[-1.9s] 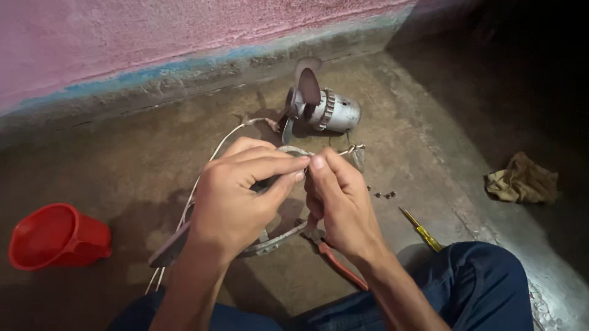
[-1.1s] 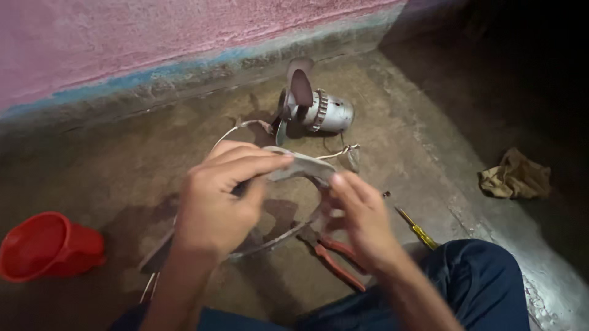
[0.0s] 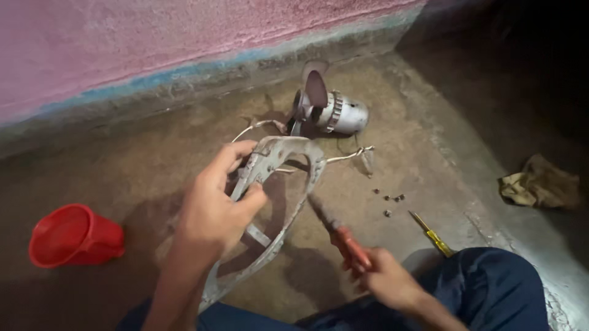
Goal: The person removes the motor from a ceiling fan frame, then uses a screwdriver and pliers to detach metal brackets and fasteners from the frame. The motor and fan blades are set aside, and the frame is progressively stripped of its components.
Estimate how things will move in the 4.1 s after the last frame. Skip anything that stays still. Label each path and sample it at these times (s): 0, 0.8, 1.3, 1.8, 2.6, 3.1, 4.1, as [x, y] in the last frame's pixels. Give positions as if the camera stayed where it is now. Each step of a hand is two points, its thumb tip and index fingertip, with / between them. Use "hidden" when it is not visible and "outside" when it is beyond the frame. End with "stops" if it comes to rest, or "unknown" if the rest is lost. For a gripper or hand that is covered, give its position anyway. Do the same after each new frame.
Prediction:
grey metal fan frame: [262, 202] [266, 208] [261, 204] [259, 203] [264, 204] [275, 200] [262, 198]
red-handled pliers: [342, 237] [340, 242] [338, 237] [336, 233] [340, 247] [343, 226] [328, 203]
left hand: [259, 186]/[255, 147] [261, 203]/[269, 162] [257, 198]/[266, 158] [257, 198]/[266, 156] [271, 202]/[280, 164] [273, 196]/[279, 156] [259, 191]/[260, 152]
right hand: [356, 272]/[342, 266] [422, 304]/[342, 273] [432, 285]/[357, 274] [431, 276]/[354, 268] [384, 297]/[342, 265] [367, 264]/[347, 237] [360, 215]/[345, 177]

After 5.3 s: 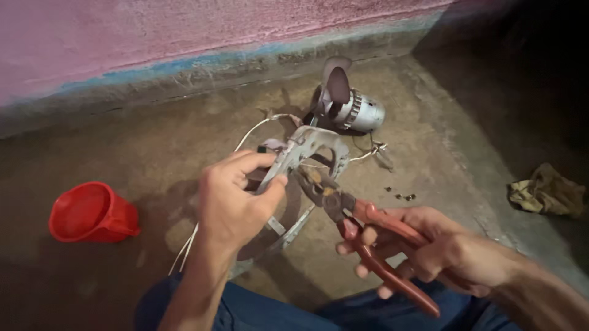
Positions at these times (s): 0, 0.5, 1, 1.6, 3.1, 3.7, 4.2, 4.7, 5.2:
grey metal fan frame: [290, 184] [295, 185] [320, 182] [320, 177] [324, 169] [352, 215] [346, 219] [339, 220] [332, 216]
red-handled pliers: [361, 225] [365, 221] [384, 242] [399, 205] [351, 255] [357, 259] [364, 264] stops
left hand: [281, 177]/[278, 159] [292, 183]/[292, 163] [314, 197]/[314, 177] [324, 182]/[320, 162] [330, 176]/[321, 158] [383, 249]/[372, 229] [390, 256]/[381, 241] [375, 253]/[366, 221] [361, 246]/[349, 214]
right hand: [431, 274]/[364, 244] [456, 270]/[369, 243] [456, 312]/[370, 266] [396, 219]/[415, 185] [347, 262]/[346, 239] [395, 215]/[382, 215] [405, 220]/[388, 213] [397, 233]/[383, 226] [382, 226]/[377, 216]

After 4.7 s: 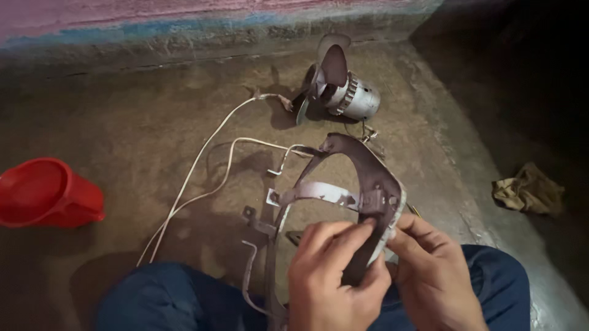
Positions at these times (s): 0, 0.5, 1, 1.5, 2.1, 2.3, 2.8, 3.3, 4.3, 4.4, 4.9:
grey metal fan frame: [336, 216] [330, 212] [326, 203] [329, 203] [328, 205] [329, 205] [329, 195] [322, 201] [230, 168] [226, 168] [208, 173]
left hand: [377, 255]/[371, 221] [363, 248]/[354, 213] [354, 241]/[344, 208] [352, 238]/[343, 206] [350, 242]/[339, 207] [350, 239]/[338, 205] [344, 236]/[325, 200] [295, 204]/[304, 191] [148, 119]/[155, 111] [138, 117]/[148, 108] [138, 126]/[142, 119]
right hand: [395, 231]/[379, 223] [380, 224]/[375, 213] [380, 216]/[371, 208] [368, 217]/[357, 215] [371, 224]/[366, 209] [363, 216]/[355, 211] [371, 214]/[360, 206] [303, 252]/[319, 200] [380, 267]/[375, 254] [378, 256]/[373, 244] [380, 261]/[374, 257]

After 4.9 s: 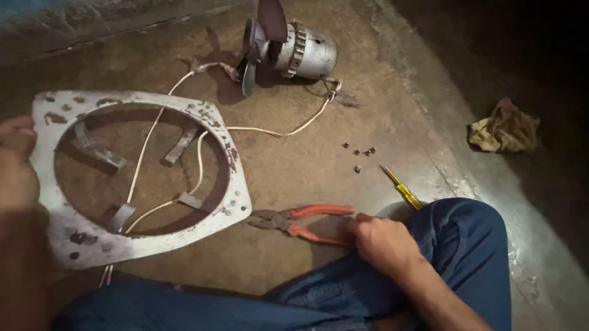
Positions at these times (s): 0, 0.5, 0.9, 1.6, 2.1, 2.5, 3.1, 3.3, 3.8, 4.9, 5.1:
grey metal fan frame: [141, 175] [112, 192] stops
small bolt with nut: hidden [330, 214] [312, 226] [313, 227] [320, 230] [322, 230] [318, 226] [318, 225] [318, 225] [312, 226] [333, 214]
left hand: [31, 134]/[38, 123] [259, 231]/[259, 214] [302, 231]/[307, 221] [307, 229]/[309, 216] [314, 235]/[313, 225] [315, 234]/[315, 224] [315, 231]/[313, 220] [314, 230]/[311, 220] [313, 230]/[310, 221] [310, 227]/[307, 216] [333, 249]/[326, 227]
right hand: [357, 237]/[351, 233] [332, 222]/[332, 213] [324, 228]/[320, 218] [322, 230]/[316, 219] [321, 217]/[309, 227] [326, 209]/[299, 220] [323, 212]/[301, 228] [325, 210]/[305, 228] [322, 210]/[306, 231] [319, 214]/[306, 232] [317, 215]/[311, 216]

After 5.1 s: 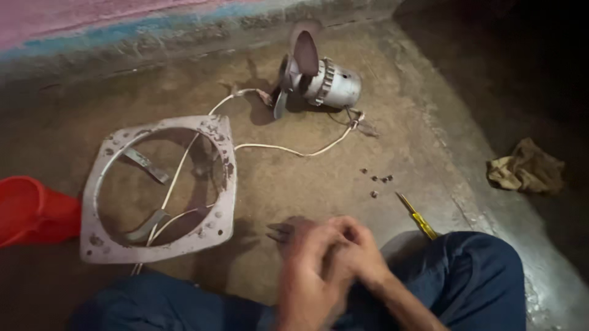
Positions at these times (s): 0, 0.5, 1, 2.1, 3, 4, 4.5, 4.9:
grey metal fan frame: [159, 188] [159, 188] [159, 188] [159, 188] [167, 178] [260, 169] [248, 164] [211, 162]
red-handled pliers: [287, 232] [287, 232] [287, 232] [287, 232] [308, 223] [327, 257] [304, 241] [243, 240]
small bolt with nut: [346, 227] [390, 207] hidden hidden hidden hidden hidden hidden
bunch of small screws and nuts: [377, 180] [377, 180] [384, 179] [419, 159] [396, 164] stops
left hand: [344, 253]/[338, 233] [365, 329]/[362, 296] outside/[351, 323] [178, 270]/[168, 253] [95, 215]/[98, 202] [255, 229]/[246, 197] [245, 224]/[233, 196] [214, 221]/[199, 197]
right hand: [330, 227]/[325, 228] [379, 208]/[383, 201] [384, 193]/[386, 181] [381, 153]/[388, 146] [346, 233]/[339, 223] [347, 249]/[339, 229] [350, 246]/[335, 225] [325, 247]/[310, 219]

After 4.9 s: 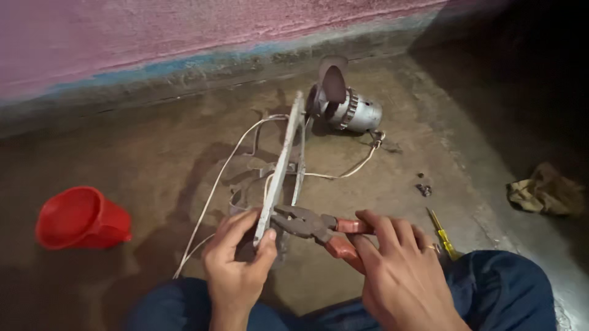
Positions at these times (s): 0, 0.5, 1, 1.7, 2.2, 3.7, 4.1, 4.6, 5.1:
grey metal fan frame: [281, 179] [243, 195] [257, 186] [250, 182] [262, 186] [243, 201] [219, 213] [203, 208] [204, 210]
red-handled pliers: [337, 235] [309, 234] [311, 227] [314, 233] [318, 248] [337, 255] [337, 255] [337, 255] [335, 248]
left hand: [271, 234]/[259, 211] [253, 240]/[243, 214] [250, 218]/[243, 199] [241, 213]/[234, 193] [256, 223]/[253, 201] [247, 235]/[253, 219] [230, 240]/[233, 229] [219, 232]/[227, 227] [214, 231]/[224, 226]
right hand: [370, 262]/[355, 236] [361, 260]/[335, 222] [348, 250]/[341, 229] [349, 266]/[312, 247] [385, 276]/[338, 277] [279, 233]/[275, 223] [237, 235]/[247, 230] [223, 229]/[228, 222] [259, 229]/[257, 215]

